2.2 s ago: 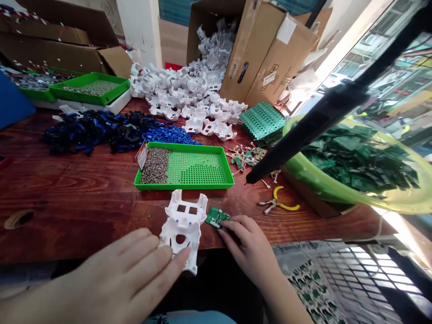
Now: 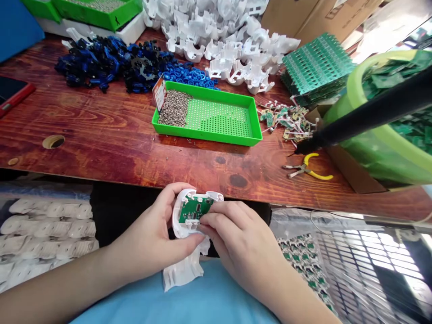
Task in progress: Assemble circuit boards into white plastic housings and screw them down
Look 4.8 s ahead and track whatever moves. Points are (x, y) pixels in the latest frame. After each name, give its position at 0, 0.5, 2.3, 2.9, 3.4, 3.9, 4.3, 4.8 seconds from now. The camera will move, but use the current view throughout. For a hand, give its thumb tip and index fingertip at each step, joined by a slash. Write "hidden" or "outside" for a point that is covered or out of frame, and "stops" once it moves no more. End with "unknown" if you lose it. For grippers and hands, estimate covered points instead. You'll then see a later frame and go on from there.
white plastic housing: (190, 234) (191, 239) (128, 211) (135, 179) (179, 177) (192, 183) (200, 177) (214, 166)
rectangular green circuit board: (195, 210) (196, 215) (129, 189) (131, 155) (171, 154) (185, 160) (196, 158) (212, 150)
small blue plastic button: hidden hidden hidden (159, 46) (189, 187) (194, 186) (198, 185) (210, 173)
left hand: (206, 231)/(194, 193) (198, 221)/(197, 201) (95, 209)/(140, 179) (109, 192)/(141, 150) (188, 196)/(173, 153) (205, 204)/(188, 159) (212, 179)/(198, 156) (213, 171)/(189, 138)
right hand: (207, 225)/(202, 224) (207, 226)/(208, 206) (185, 83)/(190, 83) (162, 51)/(168, 55) (195, 191)/(191, 188) (205, 192)/(200, 189) (338, 216)/(347, 203) (289, 132)/(289, 126)

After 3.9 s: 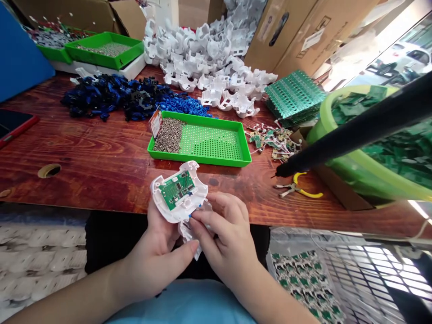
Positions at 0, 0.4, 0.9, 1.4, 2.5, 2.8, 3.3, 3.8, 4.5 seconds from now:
white plastic housing: (184, 212) (192, 203) (207, 190) stops
rectangular green circuit board: (177, 189) (188, 183) (204, 174) stops
small blue plastic button: (187, 211) (192, 210) (204, 197) stops
narrow green circuit board with wire: hidden hidden hidden hidden (217, 259) (211, 251) (202, 252) (201, 246) (197, 245)
left hand: (197, 233)/(180, 189) (204, 206)/(191, 180) (205, 195)/(183, 163) unknown
right hand: (198, 220)/(192, 216) (323, 244)/(328, 232) (276, 153)/(275, 147) (280, 149)/(280, 149) (225, 270)/(232, 251) (219, 257)/(225, 241) (213, 260)/(213, 252) (206, 258)/(207, 249) (204, 258)/(204, 246)

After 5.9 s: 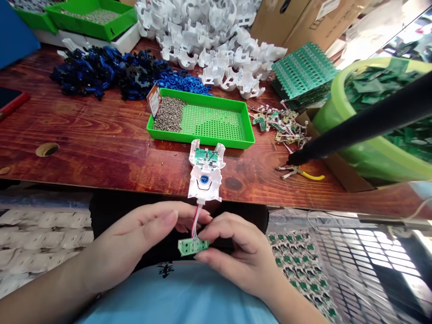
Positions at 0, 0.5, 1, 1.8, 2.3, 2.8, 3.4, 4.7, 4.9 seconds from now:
narrow green circuit board with wire: (193, 246) (249, 180) (244, 171) (201, 234) (198, 233) (201, 211) (197, 210) (191, 205) (192, 203)
dark blue-black plastic bracket: hidden hidden (96, 101) (187, 199) (185, 213) (180, 209) (182, 213) (183, 205) (184, 203)
left hand: (180, 210)/(205, 216) (110, 108)/(115, 113) (105, 104)/(99, 103) (184, 239)/(204, 227) (195, 227)/(197, 202) (190, 212)/(193, 205) (188, 214)/(197, 208) (183, 212)/(197, 193) (185, 210)/(197, 194)
right hand: (199, 257)/(200, 241) (246, 192)/(255, 180) (242, 182)/(249, 172) (202, 245)/(209, 224) (200, 247)/(207, 224) (205, 222)/(210, 209) (203, 219)/(205, 207) (198, 214)/(200, 212) (198, 214)/(200, 211)

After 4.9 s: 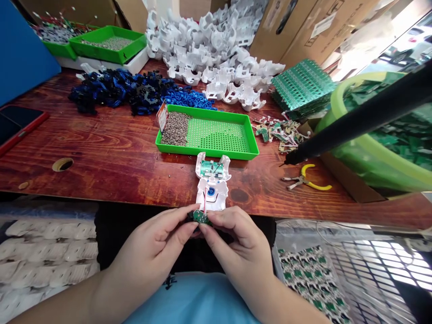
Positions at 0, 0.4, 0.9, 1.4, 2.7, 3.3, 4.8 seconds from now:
white plastic housing: (212, 182) (212, 182) (212, 182) (213, 182) (207, 199) (209, 211) (211, 204)
rectangular green circuit board: (212, 168) (212, 168) (212, 168) (213, 169) (206, 176) (210, 192) (216, 182)
narrow green circuit board with wire: (200, 217) (198, 216) (212, 212) (215, 186) (206, 209) (206, 226) (206, 218)
dark blue-black plastic bracket: (192, 218) (197, 224) (211, 221) (214, 194) (208, 219) hidden (205, 227)
left hand: (194, 225)/(205, 208) (193, 217)/(200, 212) (198, 222)/(205, 210) (205, 196)/(201, 178) (203, 214)/(196, 195) (198, 228)/(193, 217) (204, 223)/(212, 198)
right hand: (206, 228)/(208, 225) (202, 236)/(206, 219) (219, 226)/(223, 204) (219, 202)/(219, 182) (229, 218)/(230, 199) (219, 233)/(216, 223) (207, 223)/(214, 207)

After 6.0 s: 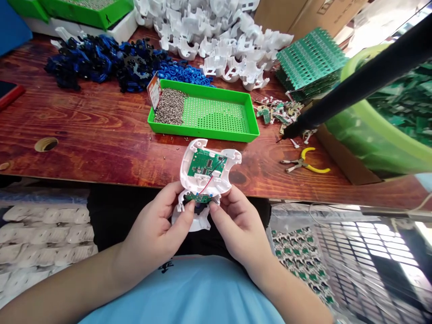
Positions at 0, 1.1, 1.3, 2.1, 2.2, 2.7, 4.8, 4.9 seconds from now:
white plastic housing: (204, 184) (217, 194) (211, 184) (180, 177) (182, 170) (212, 169) (206, 173) (206, 174)
rectangular green circuit board: (207, 164) (216, 172) (217, 173) (183, 155) (184, 150) (209, 150) (204, 152) (204, 153)
narrow green circuit board with wire: (198, 198) hidden hidden (178, 186) (181, 178) (212, 174) (206, 177) (205, 177)
dark blue-black plastic bracket: (198, 207) hidden hidden (178, 193) (181, 184) (212, 179) (205, 181) (205, 181)
black electric screwdriver: (354, 87) (354, 87) (354, 87) (354, 87) (354, 87) (406, 44) (288, 64) (285, 62)
left hand: (196, 204)/(198, 177) (186, 221)/(196, 196) (183, 218)/(185, 191) (186, 192)/(193, 177) (193, 186)/(199, 177) (229, 183)/(229, 175) (216, 174)/(218, 169) (217, 175)/(218, 170)
right hand: (209, 204)/(205, 192) (202, 215)/(198, 208) (200, 216)/(198, 202) (260, 190)/(255, 175) (372, 137)/(400, 114) (380, 46)/(412, 12) outside/(282, 35) unknown

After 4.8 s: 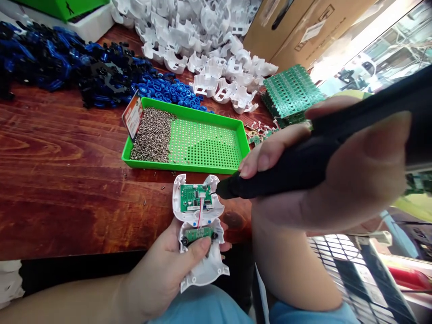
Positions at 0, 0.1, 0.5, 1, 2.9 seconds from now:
left hand: (213, 233)/(213, 218) (214, 235)/(213, 218) (213, 237)/(210, 215) (211, 233)/(214, 221) (218, 246)/(213, 215)

